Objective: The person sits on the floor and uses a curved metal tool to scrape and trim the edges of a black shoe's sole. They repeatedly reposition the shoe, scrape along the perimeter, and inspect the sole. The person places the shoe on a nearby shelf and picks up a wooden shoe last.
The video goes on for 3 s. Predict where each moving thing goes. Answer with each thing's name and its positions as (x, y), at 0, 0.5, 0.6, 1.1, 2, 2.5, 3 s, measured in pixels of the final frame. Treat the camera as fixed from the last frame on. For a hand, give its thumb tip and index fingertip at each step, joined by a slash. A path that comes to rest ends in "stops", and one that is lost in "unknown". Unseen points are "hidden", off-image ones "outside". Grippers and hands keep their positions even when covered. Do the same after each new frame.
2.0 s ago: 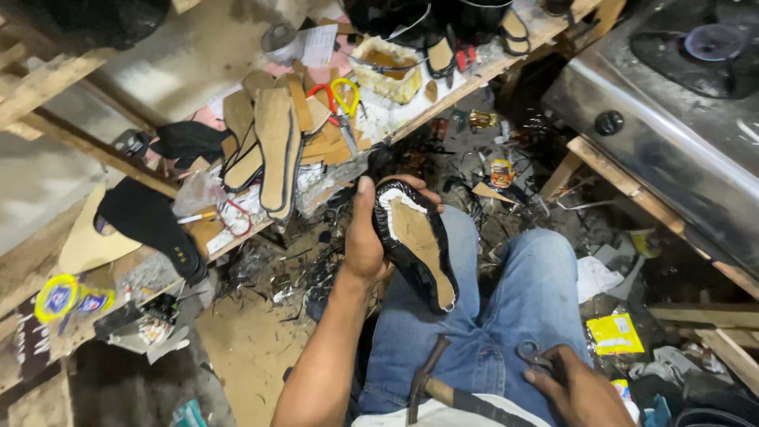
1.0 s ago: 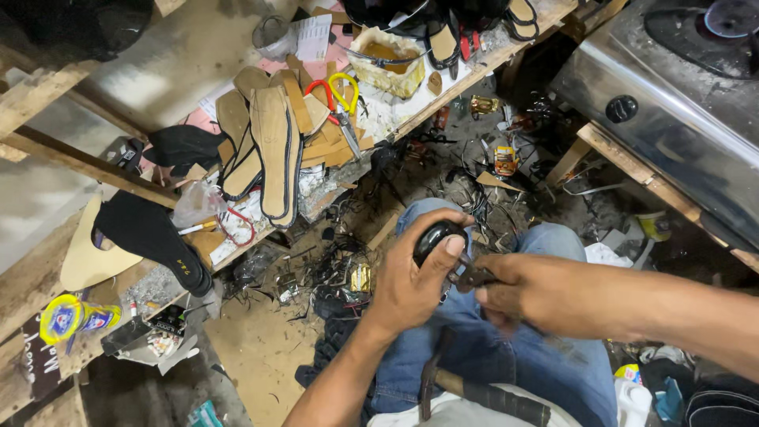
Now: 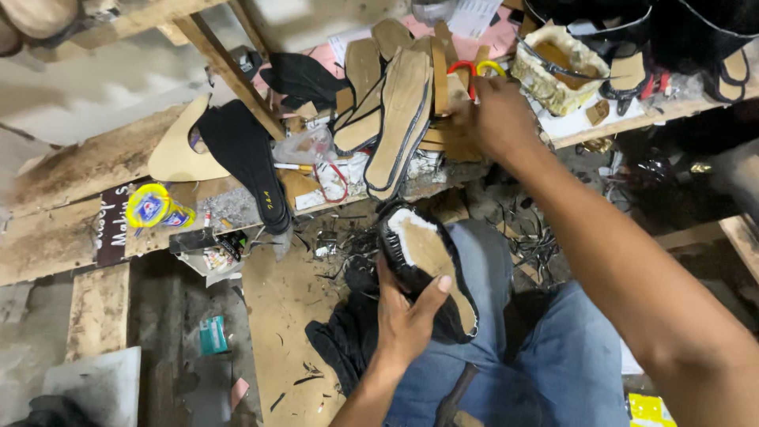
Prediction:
black shoe with tan sole: (427, 268) (491, 311) (490, 299) (516, 273) (515, 269) (510, 277) (535, 273)
metal pincers: (539, 160) (525, 119) (522, 112) stops
tan cardboard strip: (440, 77) (478, 77) (481, 140) (509, 264) (495, 265) (502, 272) hidden
left hand: (451, 283)/(422, 240) (461, 370)/(452, 300) (445, 332)/(433, 287) (455, 232)/(467, 221) (490, 255)/(474, 231) (455, 243)/(446, 227) (490, 272)/(500, 274)
right hand: (454, 108)/(477, 77) (519, 121)/(511, 134) (537, 168)/(527, 175) (571, 287)/(559, 277) (512, 282)/(541, 236) (580, 294)/(580, 269) (521, 355)/(555, 282)

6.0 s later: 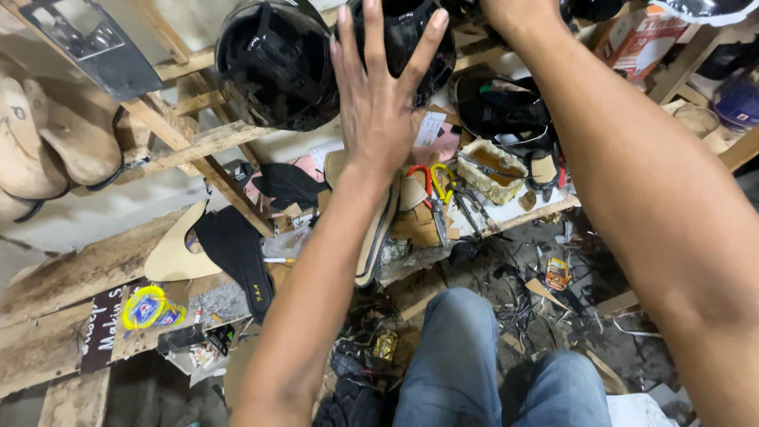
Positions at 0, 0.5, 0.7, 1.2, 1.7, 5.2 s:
left hand: (429, 92)/(435, 25) (376, 87)/(422, 49) (371, 82)/(414, 39) (418, 109)/(444, 56) (431, 172)/(434, 118) (514, 333)/(533, 294)

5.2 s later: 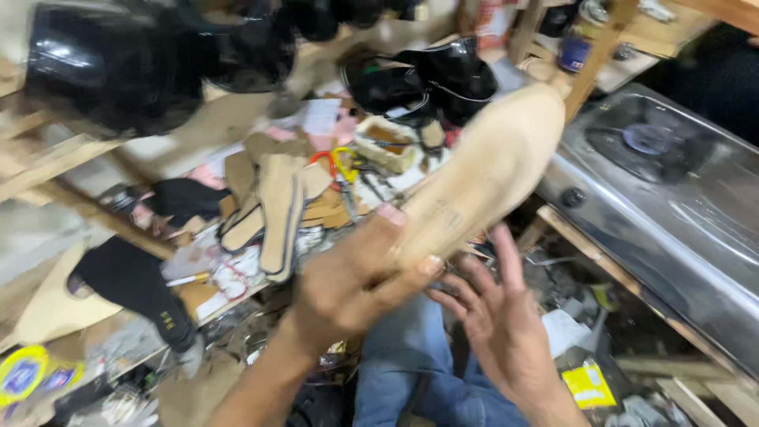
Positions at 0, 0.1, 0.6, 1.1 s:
wooden shoe last: (477, 178) (512, 241) (636, 221) (676, 90)
left hand: (405, 275)/(407, 233) (470, 305)/(501, 304) (480, 327)/(487, 301) (457, 301)/(460, 288)
right hand: (533, 298)/(492, 235) (590, 304)/(511, 254) (627, 248)/(629, 233) (656, 84)/(662, 75)

